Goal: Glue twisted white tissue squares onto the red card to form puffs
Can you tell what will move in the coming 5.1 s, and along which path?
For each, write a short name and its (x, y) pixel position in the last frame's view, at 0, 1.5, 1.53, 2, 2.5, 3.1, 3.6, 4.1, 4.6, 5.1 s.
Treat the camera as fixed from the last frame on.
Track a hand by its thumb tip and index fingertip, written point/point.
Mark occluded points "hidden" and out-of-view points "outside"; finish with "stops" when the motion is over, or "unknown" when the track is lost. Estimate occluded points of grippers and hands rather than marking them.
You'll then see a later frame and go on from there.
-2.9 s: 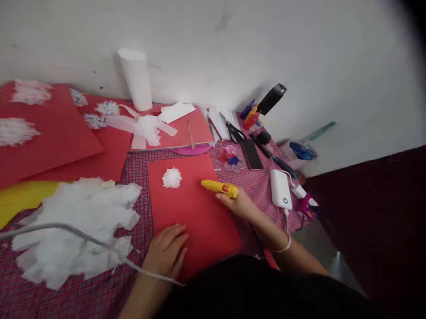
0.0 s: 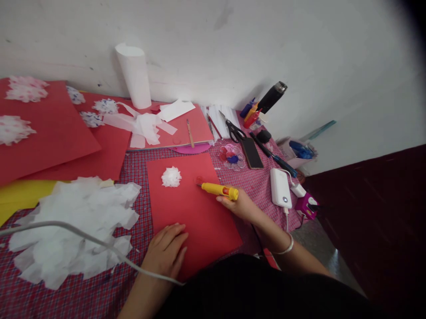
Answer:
yellow hot glue gun: (220, 191) (280, 175) (279, 175) (267, 182) stops
flat wooden stick: (190, 133) (190, 133) (190, 133) (190, 133) (204, 142) (222, 154) (205, 176) (216, 184) (209, 193) (210, 190)
white tissue square: hidden hidden hidden hidden hidden hidden hidden (153, 201) (167, 197) (167, 196)
left hand: (179, 245)/(187, 235) (183, 244)/(189, 238) (182, 243)/(189, 237) (181, 240)/(186, 234) (176, 240)/(182, 231) (173, 253)/(179, 242) (127, 231)/(133, 223) (155, 199)/(149, 203) (169, 197)/(164, 199) (172, 200)/(164, 195)
right hand: (217, 198)/(216, 197) (284, 181)/(286, 175) (285, 181)/(286, 174) (219, 155)/(212, 151) (196, 142)/(192, 141) (227, 145)/(225, 152) (207, 169)/(202, 176) (220, 185)/(210, 186) (211, 194)/(203, 195) (213, 190)/(204, 191)

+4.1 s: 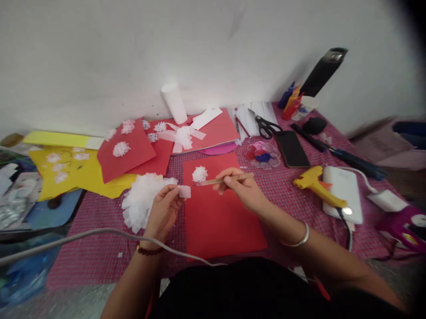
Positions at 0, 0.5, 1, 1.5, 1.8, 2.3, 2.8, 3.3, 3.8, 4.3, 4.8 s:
flat wooden stick: (226, 179) (221, 187) (224, 185) (226, 189) (228, 187) (222, 193) (241, 164) (239, 165) (246, 167) stops
white tissue square: (184, 191) (194, 189) (195, 189) (200, 196) (204, 199) (203, 209) (226, 172) stops
left hand: (181, 188)/(178, 190) (190, 187)/(188, 189) (193, 190)/(189, 186) (200, 194)/(199, 192) (202, 202)/(204, 198) (211, 207)/(210, 190) (215, 207)/(218, 204) (215, 207)/(219, 205) (195, 210)/(199, 211) (175, 187)/(173, 189) (161, 201)/(159, 198)
right hand: (225, 178)/(219, 180) (220, 186)/(215, 188) (223, 183)/(217, 185) (222, 186)/(217, 189) (222, 188)/(219, 189) (221, 186)/(218, 192) (234, 164)/(232, 168) (232, 164)/(231, 169) (244, 163)/(242, 168) stops

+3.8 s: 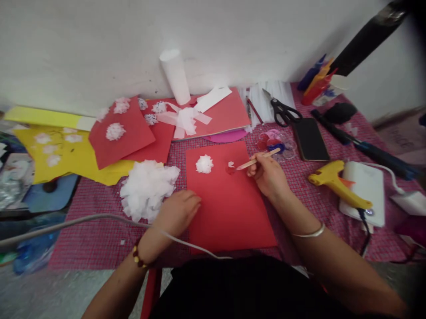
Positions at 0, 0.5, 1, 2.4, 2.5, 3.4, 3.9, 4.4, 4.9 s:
flat wooden stick: (258, 159) (258, 159) (259, 159) (255, 175) (256, 177) (255, 175) (281, 154) (260, 152) (245, 157)
white tissue square: hidden hidden (157, 189) (206, 177) (210, 177) (216, 180) (246, 157) (235, 161) (230, 163)
left hand: (198, 203)/(202, 204) (176, 177)/(174, 179) (161, 192)/(158, 188) (211, 182)/(205, 178) (215, 181)/(211, 177) (217, 183)/(214, 180) (251, 160)/(249, 160) (231, 162)/(224, 165) (227, 163)/(223, 167)
right hand: (256, 153)/(254, 159) (255, 152)/(253, 158) (255, 153)/(253, 159) (254, 173)/(244, 172) (251, 178)/(241, 176) (249, 175)/(243, 175) (280, 148)/(269, 151) (251, 153)/(248, 157) (241, 158)/(237, 162)

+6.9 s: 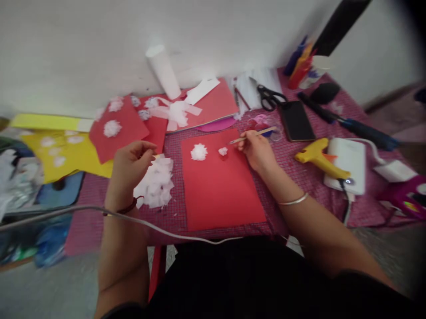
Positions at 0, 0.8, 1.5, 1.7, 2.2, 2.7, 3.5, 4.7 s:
flat wooden stick: (253, 135) (248, 139) (234, 160) (233, 162) (237, 160) (238, 156) (254, 132) (237, 136)
white tissue square: hidden (165, 187) (196, 167) (196, 168) (198, 168) (203, 166) (228, 145) (220, 150)
left hand: (150, 153)/(154, 151) (162, 188)/(164, 189) (196, 170)/(194, 168) (197, 170)/(194, 168) (200, 170)/(195, 168) (204, 168)/(201, 168) (207, 140)/(208, 140) (217, 149)/(222, 147)
right hand: (243, 130)/(241, 136) (240, 132)/(238, 139) (222, 163)/(216, 164) (220, 164)/(215, 165) (226, 161)/(219, 164) (224, 160)/(222, 160) (245, 129)/(243, 136) (226, 143)/(225, 146)

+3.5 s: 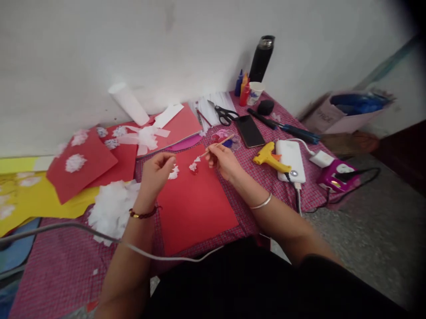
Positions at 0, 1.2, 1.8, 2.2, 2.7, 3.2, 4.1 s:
flat wooden stick: (215, 146) (205, 150) (214, 149) (213, 151) (208, 156) (199, 172) (203, 164)
white tissue square: hidden hidden hidden hidden (152, 183) (173, 181) (179, 178)
left hand: (175, 159)/(177, 159) (190, 164)/(195, 162) (133, 153)/(137, 149) (122, 203)/(130, 193) (148, 184)/(147, 184) (172, 181)/(171, 179) (177, 182)/(176, 180)
right hand: (207, 145)/(207, 151) (197, 158)/(196, 161) (205, 150)/(207, 154) (204, 152)/(206, 156) (197, 157)/(197, 160) (186, 178)/(182, 179) (192, 164)/(190, 168)

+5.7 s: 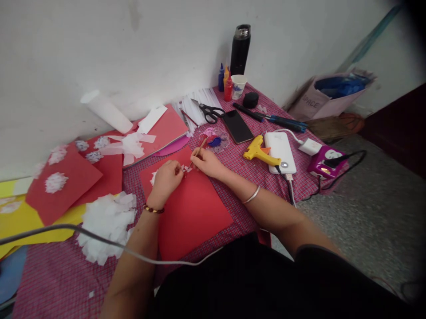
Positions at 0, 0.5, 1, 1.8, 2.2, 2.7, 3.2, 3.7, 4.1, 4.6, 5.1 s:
flat wooden stick: (199, 151) (195, 154) (201, 149) (188, 168) (182, 179) (180, 181) (182, 177) (187, 162) (186, 158) (191, 154) (184, 164)
white tissue square: hidden hidden hidden (123, 203) (151, 193) (153, 192) (154, 193) (161, 178) (168, 167) (179, 169) (179, 173)
left hand: (181, 170)/(180, 174) (180, 163)/(179, 174) (148, 167)/(149, 165) (119, 207)/(123, 205) (153, 193)/(152, 189) (154, 197)/(149, 184) (155, 191)/(154, 190) (158, 177)/(160, 175) (169, 174)/(160, 159) (176, 171)/(177, 175) (176, 171)/(177, 175)
right hand: (191, 157)/(192, 160) (187, 160)/(188, 163) (196, 150)/(197, 153) (180, 172)/(185, 175) (171, 185)/(172, 185) (170, 186)/(169, 186) (171, 181)/(169, 183) (174, 164)/(181, 167) (178, 153)/(180, 158) (182, 157)/(185, 160) (179, 168)/(179, 171)

